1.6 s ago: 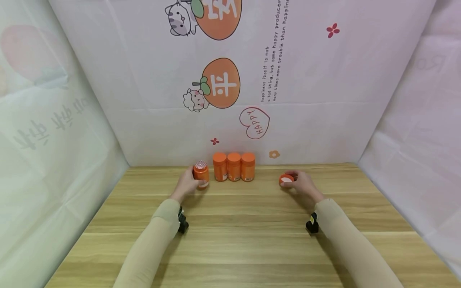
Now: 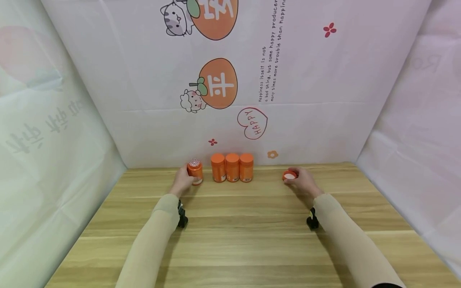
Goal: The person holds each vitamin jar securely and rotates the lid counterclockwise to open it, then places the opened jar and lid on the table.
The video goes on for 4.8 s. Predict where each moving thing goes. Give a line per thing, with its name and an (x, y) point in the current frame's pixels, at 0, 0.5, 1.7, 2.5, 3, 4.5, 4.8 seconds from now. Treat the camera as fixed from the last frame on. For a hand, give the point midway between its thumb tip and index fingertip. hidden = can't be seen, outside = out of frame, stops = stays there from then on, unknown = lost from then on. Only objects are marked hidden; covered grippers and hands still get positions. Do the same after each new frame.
left hand: (200, 172) (199, 172) (198, 172) (195, 174) (191, 178) (204, 181) (208, 179)
right hand: (292, 175) (293, 175) (294, 174) (298, 175) (302, 175) (297, 188) (293, 189)

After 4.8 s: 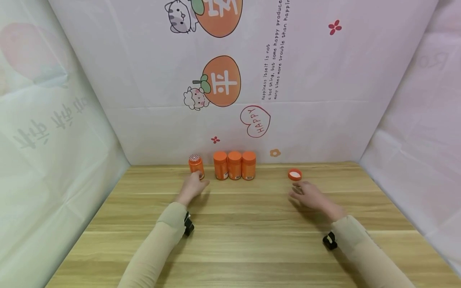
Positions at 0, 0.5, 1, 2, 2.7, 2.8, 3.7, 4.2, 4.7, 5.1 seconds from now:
orange vitamin jar: (221, 167) (221, 167) (221, 167) (221, 167) (221, 167) (221, 167) (221, 172) (221, 174) (223, 175) (225, 177)
orange screw lid: (220, 156) (220, 156) (220, 156) (220, 156) (220, 157) (220, 157) (220, 160) (222, 161) (225, 164) (229, 166)
left hand: (211, 177) (214, 175) (218, 172) (224, 169) (226, 168) (226, 168) (226, 172) (226, 175) (228, 177) (229, 180)
right hand: (295, 188) (289, 188) (283, 187) (276, 187) (276, 188) (276, 188) (276, 188) (275, 188) (273, 188) (271, 187)

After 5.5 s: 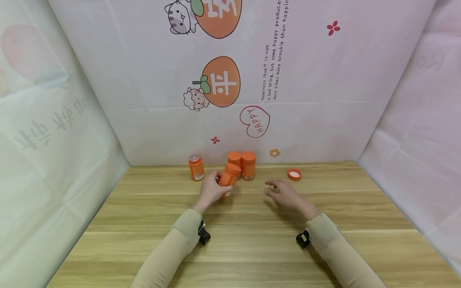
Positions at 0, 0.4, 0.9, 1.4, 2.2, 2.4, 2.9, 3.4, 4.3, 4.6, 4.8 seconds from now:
orange vitamin jar: (228, 179) (231, 182) (235, 185) (238, 187) (242, 192) (243, 193) (245, 197) (246, 200) stops
orange screw lid: (233, 170) (237, 173) (242, 176) (245, 179) (250, 184) (251, 186) (254, 189) (256, 192) stops
left hand: (232, 183) (235, 187) (239, 189) (243, 192) (248, 197) (248, 199) (250, 202) (251, 205) stops
right hand: (269, 186) (267, 187) (265, 186) (264, 184) (262, 182) (261, 182) (259, 183) (257, 186) (256, 193) stops

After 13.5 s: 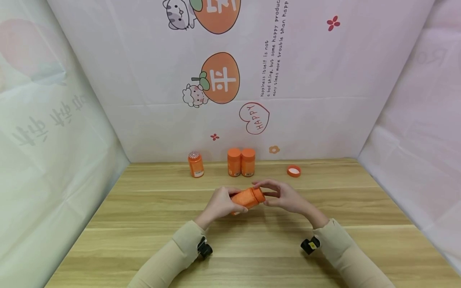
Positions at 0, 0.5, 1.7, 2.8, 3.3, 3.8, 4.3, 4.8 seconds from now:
right hand: (264, 196) (260, 190) (260, 189) (260, 190) (261, 193) (262, 194) (261, 191) (260, 185)

